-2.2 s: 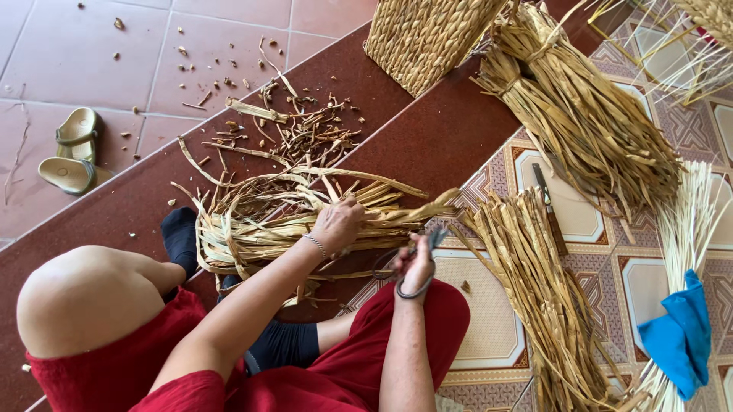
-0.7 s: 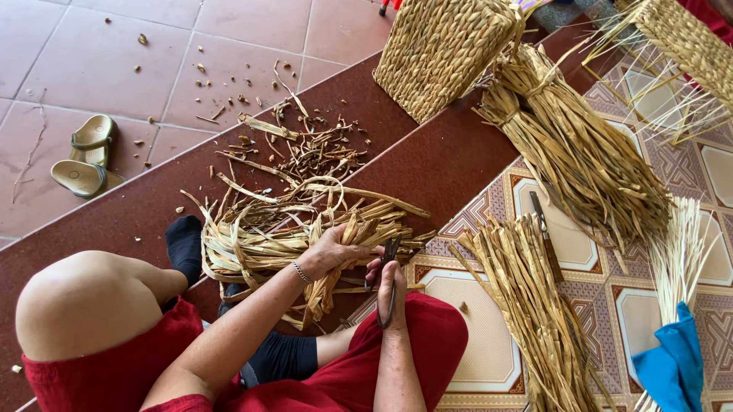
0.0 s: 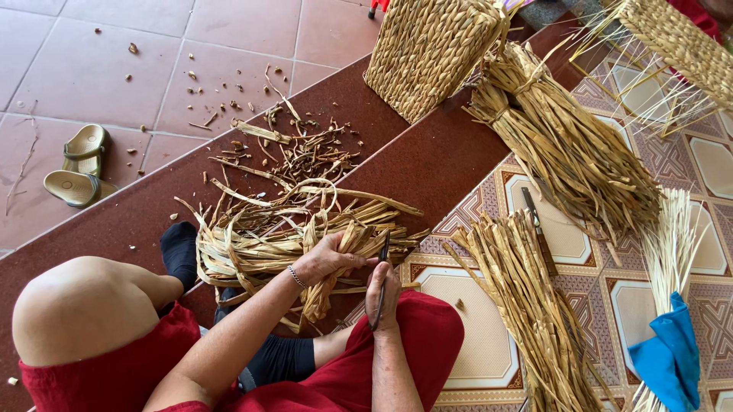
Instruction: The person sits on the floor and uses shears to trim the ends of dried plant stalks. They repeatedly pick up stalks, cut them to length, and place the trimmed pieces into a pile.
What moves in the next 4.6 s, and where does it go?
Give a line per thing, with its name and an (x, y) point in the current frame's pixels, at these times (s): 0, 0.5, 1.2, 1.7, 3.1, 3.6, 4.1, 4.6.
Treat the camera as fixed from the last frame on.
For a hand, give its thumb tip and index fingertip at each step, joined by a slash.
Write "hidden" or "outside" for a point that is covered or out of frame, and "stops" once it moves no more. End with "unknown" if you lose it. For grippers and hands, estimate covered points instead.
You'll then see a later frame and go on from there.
black metal shears: (381, 272) (378, 275) (370, 277) (395, 266) (370, 271) (374, 270) (368, 272) (368, 274)
left hand: (363, 260)/(368, 244) (373, 250)/(365, 229) (359, 253)/(359, 235) (365, 253)/(365, 245) (360, 243)/(360, 239) (355, 239)/(354, 241) stops
right hand: (386, 261)/(371, 265) (378, 263)/(375, 256) (365, 262)/(371, 249) (377, 258)/(377, 256) (366, 262)/(359, 261) (376, 261)/(361, 254) (365, 262)/(355, 263) (369, 263)/(355, 269)

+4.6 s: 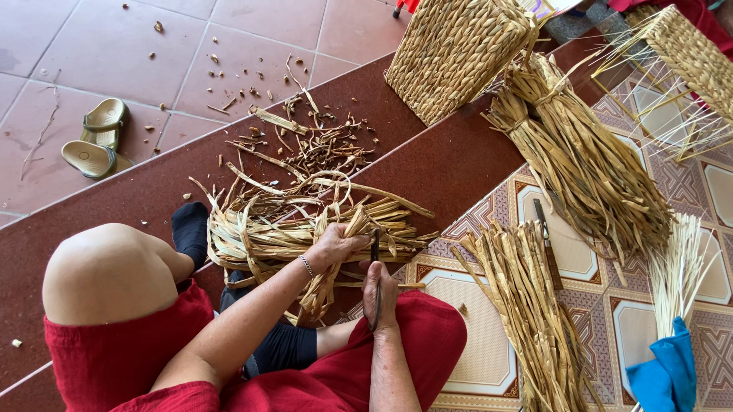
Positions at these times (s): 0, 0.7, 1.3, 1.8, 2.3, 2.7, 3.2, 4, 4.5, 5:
black metal shears: (376, 272) (376, 273) (397, 266) (366, 262) (391, 262) (397, 263) (392, 202) (412, 213) (413, 218) (398, 216)
long bunch of dried stalks: (326, 265) (327, 267) (280, 154) (201, 107) (277, 235) (283, 229) (315, 198) (337, 200) (335, 197) (350, 188)
left hand: (368, 239)/(365, 243) (366, 243)/(363, 247) (275, 84)/(286, 95) (294, 132)/(286, 124) (306, 281)/(310, 279) (347, 225)/(341, 218) (361, 213)/(356, 208) (387, 208)/(386, 203) (388, 195)/(388, 186) (393, 179)/(390, 184)
right hand: (378, 262)/(363, 266) (386, 263)/(361, 261) (420, 254)/(385, 254) (352, 252)/(358, 258) (384, 249)/(378, 251) (388, 250)/(380, 246) (367, 197)/(377, 180) (389, 204)/(400, 193) (403, 204)/(404, 196) (404, 204)/(386, 195)

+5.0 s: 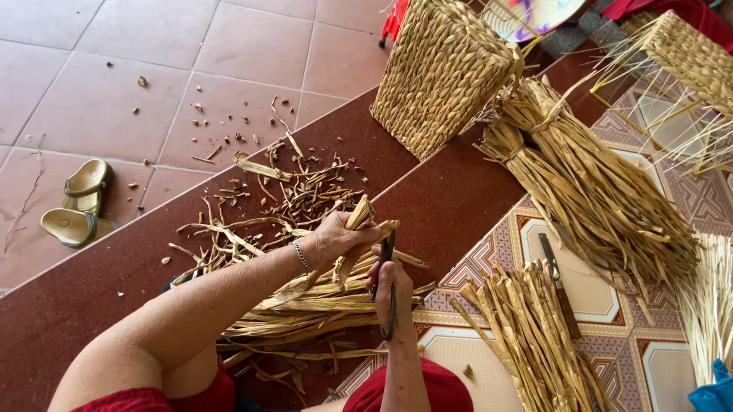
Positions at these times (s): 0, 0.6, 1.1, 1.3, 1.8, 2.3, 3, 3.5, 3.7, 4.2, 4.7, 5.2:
black metal shears: (386, 275) (385, 275) (381, 276) (382, 273) (396, 273) (419, 273) (496, 306) (455, 285) (415, 270) (403, 274) (384, 276) (381, 277)
long bunch of dried stalks: (332, 246) (336, 247) (333, 250) (333, 249) (323, 250) (324, 247) (340, 241) (350, 233) (341, 230) (320, 253) (323, 242) (327, 242)
left hand: (378, 233)/(375, 238) (379, 238)/(376, 242) (373, 245)/(373, 248) (374, 251)/(370, 256) (370, 237)/(368, 247) (374, 264)/(383, 257) (395, 259)/(394, 258) (409, 233)/(406, 230) (392, 228)/(398, 226) (378, 264)/(382, 259) (375, 236)/(378, 235) (376, 240)/(377, 238)
right hand: (390, 264)/(373, 249) (386, 269)/(372, 258) (387, 272)/(366, 265) (395, 266)/(376, 281) (387, 256)/(378, 262) (408, 262)/(403, 259) (506, 287)/(498, 278) (462, 265)/(444, 261) (413, 258)/(399, 248) (387, 258)/(386, 259) (384, 263)/(370, 249) (383, 267)/(365, 260)

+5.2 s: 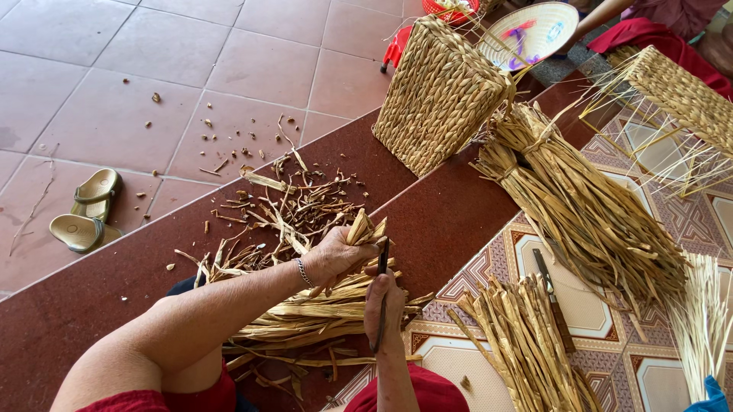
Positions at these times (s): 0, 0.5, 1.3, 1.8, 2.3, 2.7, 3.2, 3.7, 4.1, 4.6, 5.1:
black metal shears: (381, 286) (381, 287) (392, 283) (374, 302) stops
long bunch of dried stalks: (330, 252) (330, 255) (327, 255) (321, 242) (321, 255) (336, 239) (303, 230) (181, 186) (182, 179) (230, 185) (237, 186)
left hand: (377, 251)/(378, 249) (379, 254)/(378, 253) (373, 256)/(371, 259) (363, 249)/(359, 240) (370, 268)/(364, 261) (373, 236)/(368, 222) (336, 203)/(324, 212) outside/(46, 92) outside/(2, 89) (20, 82)/(60, 92) (47, 96)/(84, 106)
right hand: (384, 276)/(367, 271) (387, 278)/(367, 273) (380, 269)/(387, 271) (371, 295)/(380, 286) (368, 244)/(367, 208) (333, 279)/(370, 233) (285, 260)/(291, 240) (295, 229)/(298, 223) (328, 247)/(326, 228) (397, 265)/(390, 245) (428, 252)/(423, 231)

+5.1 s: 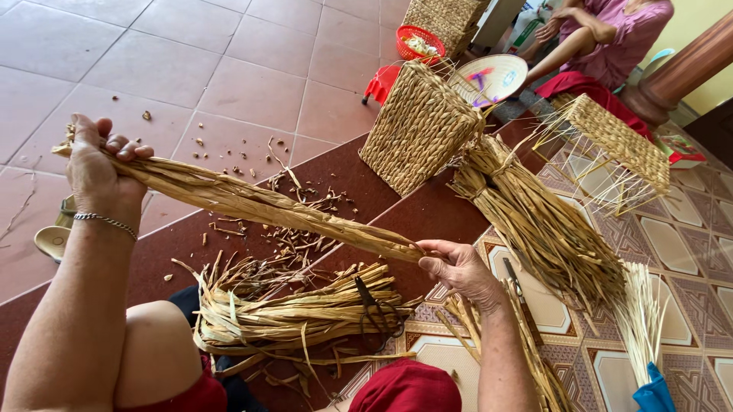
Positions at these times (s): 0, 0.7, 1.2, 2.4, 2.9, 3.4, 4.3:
long bunch of dried stalks: (252, 203) (263, 260) (290, 300) hidden hidden hidden hidden
small bunch of ragged dried stalks: hidden hidden hidden (335, 241) (369, 282) (373, 278) (325, 230)
left hand: (72, 117)/(105, 127) (132, 185)/(136, 191) (324, 288)/(346, 242) (331, 233)/(335, 251) (352, 291)/(353, 294) (363, 297)/(374, 269) (334, 238)/(331, 243)
right hand: (418, 263)/(412, 246) (396, 292)/(391, 283) (363, 293)/(363, 288) (373, 312)/(378, 312) (407, 279)/(395, 271) (374, 274)/(370, 275) (363, 323)/(371, 302)

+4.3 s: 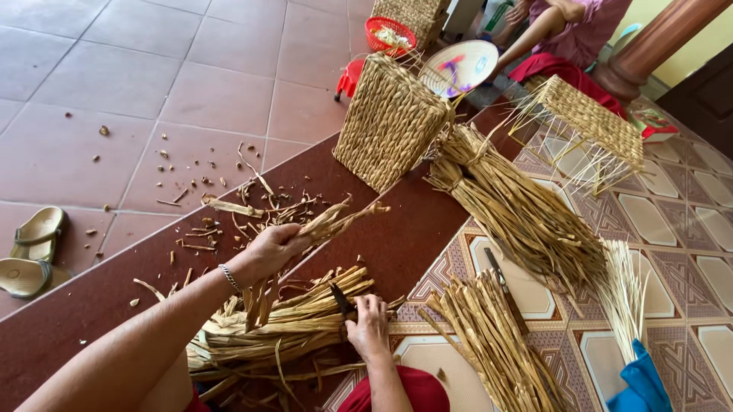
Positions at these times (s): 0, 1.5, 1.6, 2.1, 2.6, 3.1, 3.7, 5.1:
black metal shears: (347, 309) (365, 306) (367, 300) (351, 283) (335, 286) (351, 290) (364, 290) (355, 295)
small bunch of ragged dried stalks: (298, 238) (279, 224) (277, 222) (284, 232) (277, 238) (283, 246) (289, 250) (289, 263)
left hand: (308, 245)/(306, 251) (293, 230)/(299, 220) (292, 225)/(299, 221) (301, 239)/(307, 230) (303, 249)/(305, 237) (304, 245)/(310, 243) (312, 250)/(318, 249) (310, 261)/(321, 257)
right hand: (350, 327)/(356, 304) (359, 304)/(362, 286) (377, 302)/(360, 284) (369, 293)/(340, 269) (342, 291)/(327, 273) (355, 295)/(339, 271) (366, 296)/(346, 279) (354, 296)/(333, 284)

